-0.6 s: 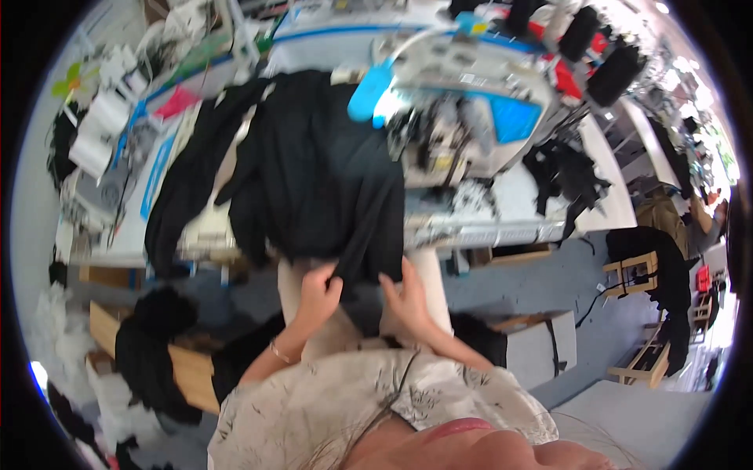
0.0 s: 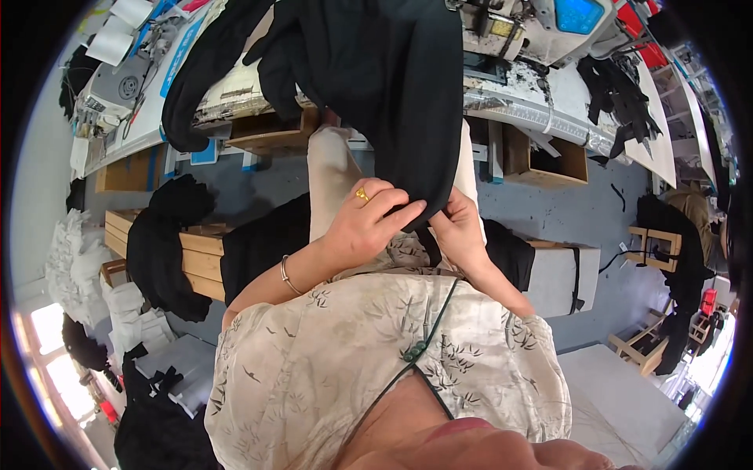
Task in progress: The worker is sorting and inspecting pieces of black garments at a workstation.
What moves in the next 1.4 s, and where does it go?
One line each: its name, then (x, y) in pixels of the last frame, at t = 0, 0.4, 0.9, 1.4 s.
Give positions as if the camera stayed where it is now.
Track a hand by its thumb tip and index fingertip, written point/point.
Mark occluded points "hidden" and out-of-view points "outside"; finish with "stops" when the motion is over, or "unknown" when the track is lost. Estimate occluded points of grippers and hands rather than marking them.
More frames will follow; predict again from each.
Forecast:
black garment: (394, 82) (403, 79) (394, 70) (378, 39)
left hand: (393, 223)/(417, 203) (420, 238)/(439, 222) (427, 240)/(448, 227) (419, 222)/(429, 214)
right hand: (421, 202)/(414, 191) (445, 227)/(439, 205) (451, 233)/(440, 214) (446, 48)/(434, 46)

